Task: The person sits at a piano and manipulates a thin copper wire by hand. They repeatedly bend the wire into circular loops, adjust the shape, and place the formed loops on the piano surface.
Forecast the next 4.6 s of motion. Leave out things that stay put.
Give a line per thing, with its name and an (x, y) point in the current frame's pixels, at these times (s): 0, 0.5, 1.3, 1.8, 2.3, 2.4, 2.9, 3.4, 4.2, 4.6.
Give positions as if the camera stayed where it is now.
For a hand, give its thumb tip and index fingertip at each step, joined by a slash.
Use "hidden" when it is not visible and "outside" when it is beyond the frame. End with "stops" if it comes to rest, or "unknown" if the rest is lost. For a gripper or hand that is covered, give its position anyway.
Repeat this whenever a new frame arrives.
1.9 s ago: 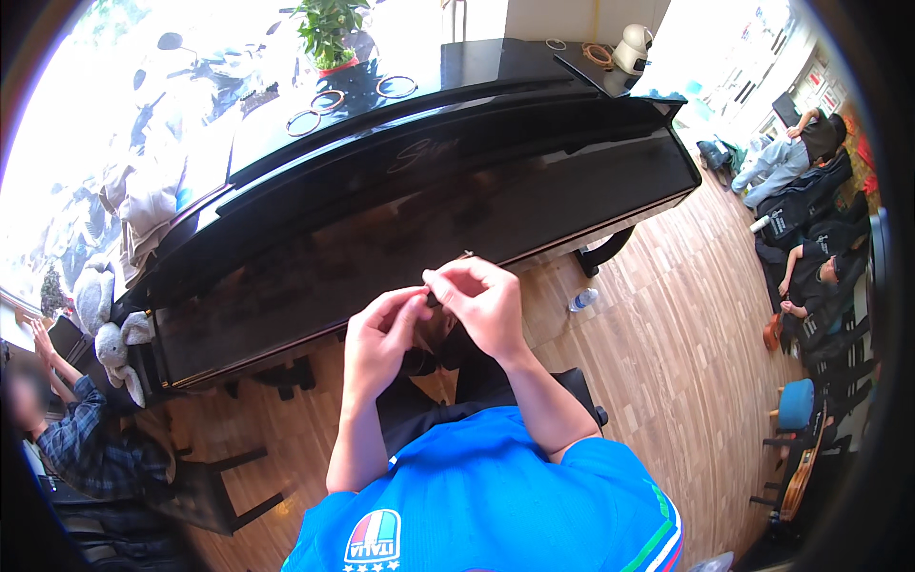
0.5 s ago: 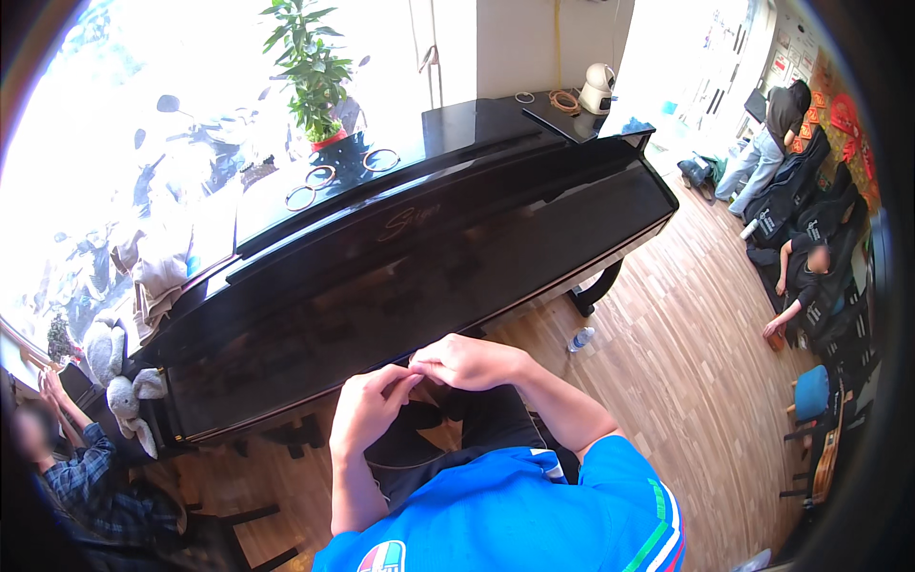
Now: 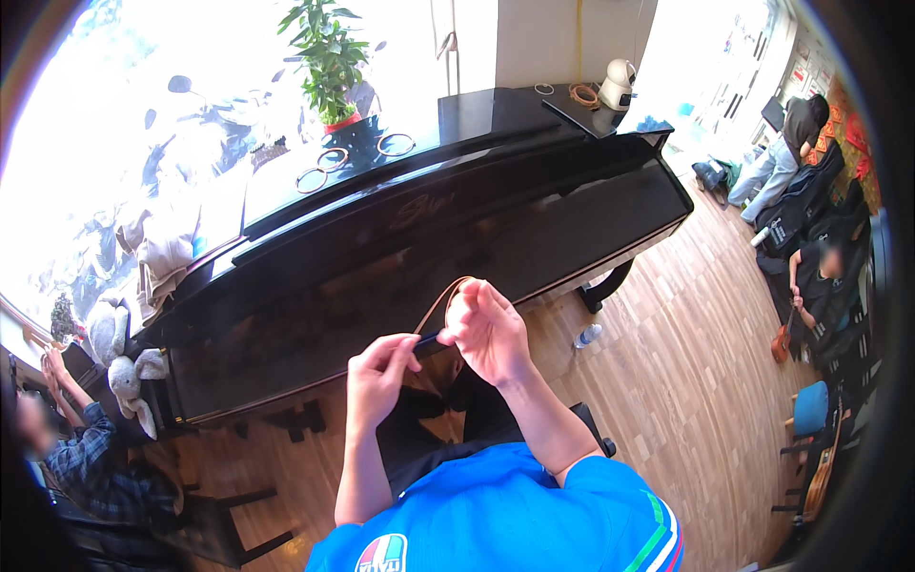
thin coiled copper wire: (446, 297) (424, 381) (424, 372) (415, 336) (427, 339) (429, 344) (426, 346) (415, 349) (416, 303) (412, 305)
left hand: (408, 344)/(416, 341) (405, 378)/(411, 374) (424, 378)/(417, 373) (392, 342)/(401, 355) (387, 374)/(405, 386) (411, 405)/(430, 418) (389, 385)/(367, 338) (407, 341)/(406, 335) (399, 288)/(407, 305) (393, 290)/(401, 305)
right hand: (490, 283)/(464, 286) (439, 381)/(435, 400) (426, 364)/(435, 374) (421, 307)/(423, 332) (428, 307)/(426, 333) (431, 311)/(430, 339) (418, 326)/(418, 346) (407, 330)/(408, 348) (434, 267)/(415, 299) (436, 263)/(418, 306)

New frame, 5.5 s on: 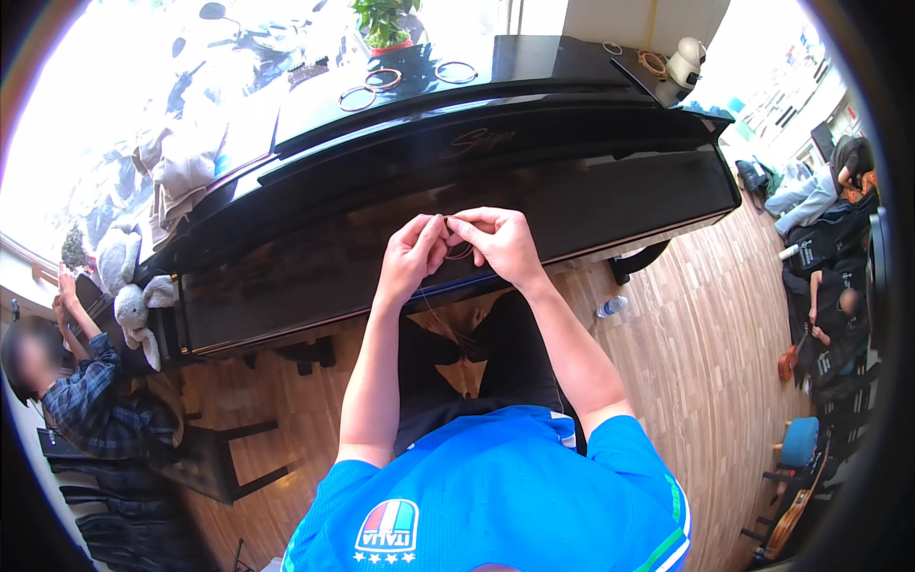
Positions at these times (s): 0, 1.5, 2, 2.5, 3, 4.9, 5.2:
thin coiled copper wire: (453, 240) (439, 232) (437, 224) (423, 219) (427, 233) (439, 244) (443, 246)
left hand: (437, 221)/(446, 238) (416, 214)/(429, 229) (410, 212)/(427, 218) (397, 209)/(414, 215) (407, 213)/(422, 223) (427, 221)/(440, 236) (430, 223)/(442, 238)
right hand: (455, 225)/(450, 220) (471, 220)/(464, 218) (475, 227)/(469, 220) (476, 321)/(466, 305) (476, 237)/(468, 223) (465, 249)/(455, 219) (457, 251)/(452, 235)

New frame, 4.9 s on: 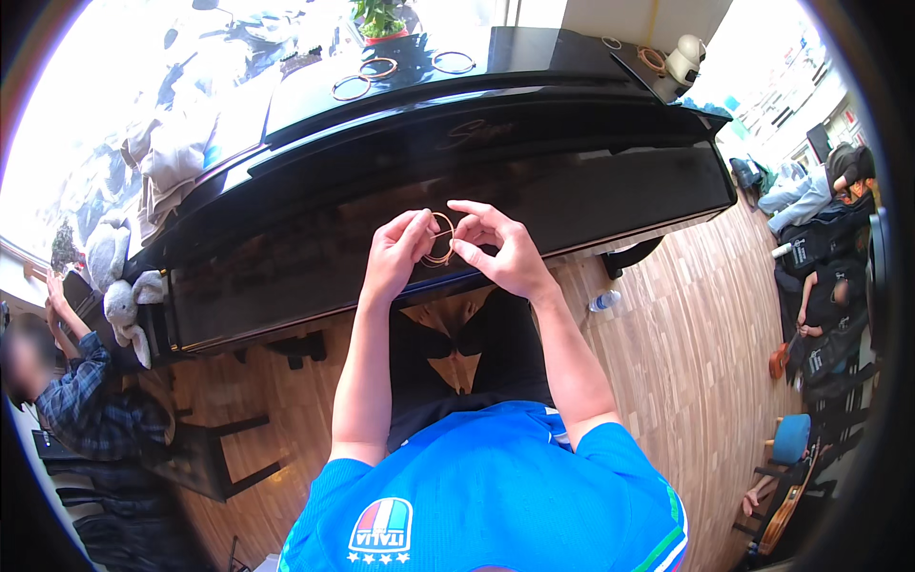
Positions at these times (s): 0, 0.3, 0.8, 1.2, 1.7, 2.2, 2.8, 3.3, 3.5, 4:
thin coiled copper wire: (435, 237) (439, 239) (444, 239) (444, 236) (444, 230) (441, 224) (443, 225) (446, 223) (447, 221) (449, 240)
right hand: (461, 242)/(452, 212) (453, 245)/(448, 228) (525, 184)/(509, 177) (524, 186)/(510, 180) (528, 184)/(517, 175) (536, 181)/(522, 175) (541, 180)/(529, 173) (548, 182)/(535, 169) (550, 181)/(539, 167) (477, 229)/(468, 225)

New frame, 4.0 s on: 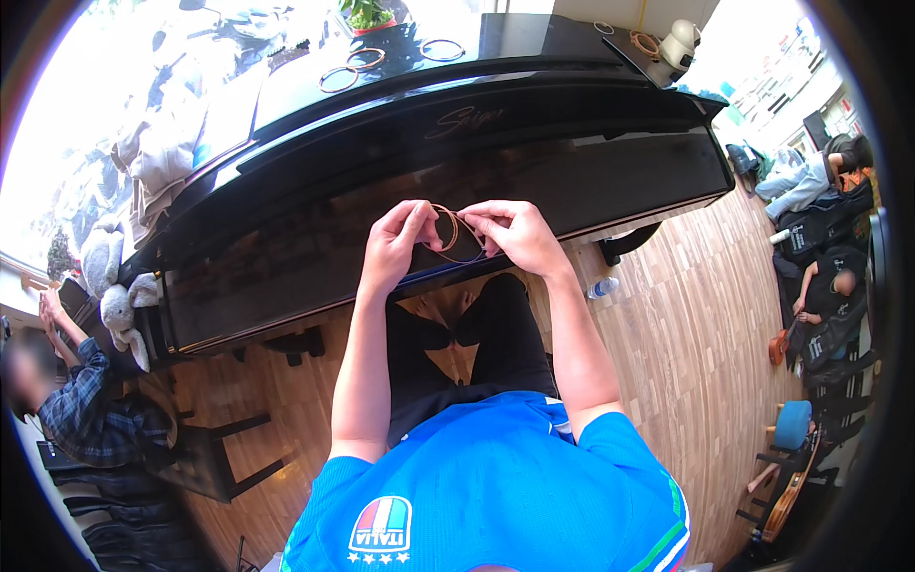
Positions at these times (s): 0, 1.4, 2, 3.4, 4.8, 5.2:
thin coiled copper wire: (442, 230) (453, 239) (449, 233) (445, 202) (432, 196) (431, 198)
left hand: (421, 208)/(435, 215) (445, 218)/(453, 223) (429, 211)/(441, 211) (429, 200)/(411, 171) (422, 197)/(423, 181) (408, 204)/(410, 182)
right hand: (470, 218)/(461, 215) (484, 230)/(480, 231) (499, 197)/(501, 175) (465, 195)/(457, 194) (451, 190)/(443, 186) (451, 189)/(445, 187)

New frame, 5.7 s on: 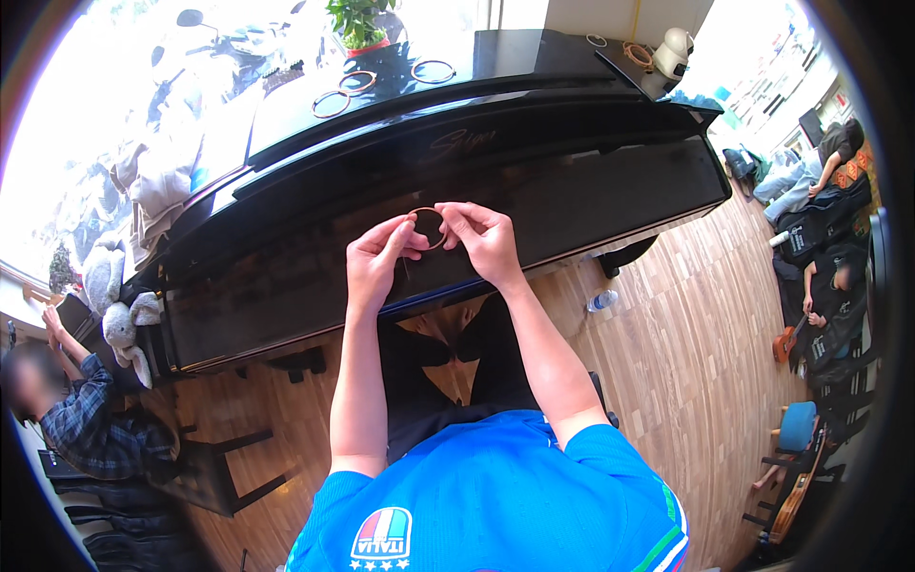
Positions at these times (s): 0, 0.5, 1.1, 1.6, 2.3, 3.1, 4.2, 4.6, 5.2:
thin coiled copper wire: (426, 229) (413, 231) (420, 233) (429, 222) (427, 212) (428, 211) (408, 222) (415, 210) (416, 209)
right hand: (448, 212)/(437, 207) (447, 243)/(431, 234) (445, 248)/(427, 241) (446, 216)/(442, 205) (451, 214)/(445, 207) (444, 217)/(440, 213) (431, 229)/(427, 225) (433, 217)/(425, 212) (433, 218)/(426, 214)

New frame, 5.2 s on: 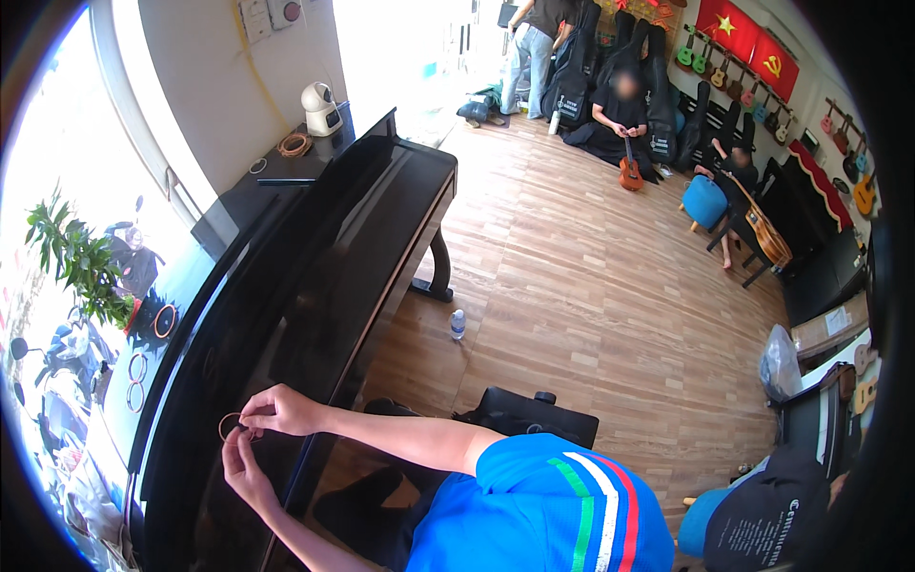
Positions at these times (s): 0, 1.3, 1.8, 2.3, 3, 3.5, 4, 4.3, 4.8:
thin coiled copper wire: (233, 426) (199, 433) (123, 416) (114, 427) stops
left hand: (241, 438)/(237, 426) (193, 442)/(189, 431) (109, 425)/(110, 429) (260, 439)/(254, 438) (267, 437)/(249, 426) (238, 462)/(237, 446) unknown
right hand: (246, 423)/(242, 423) (254, 402)/(250, 400) (253, 404)/(248, 405) (264, 429)/(257, 420) (268, 424)/(258, 417) stops

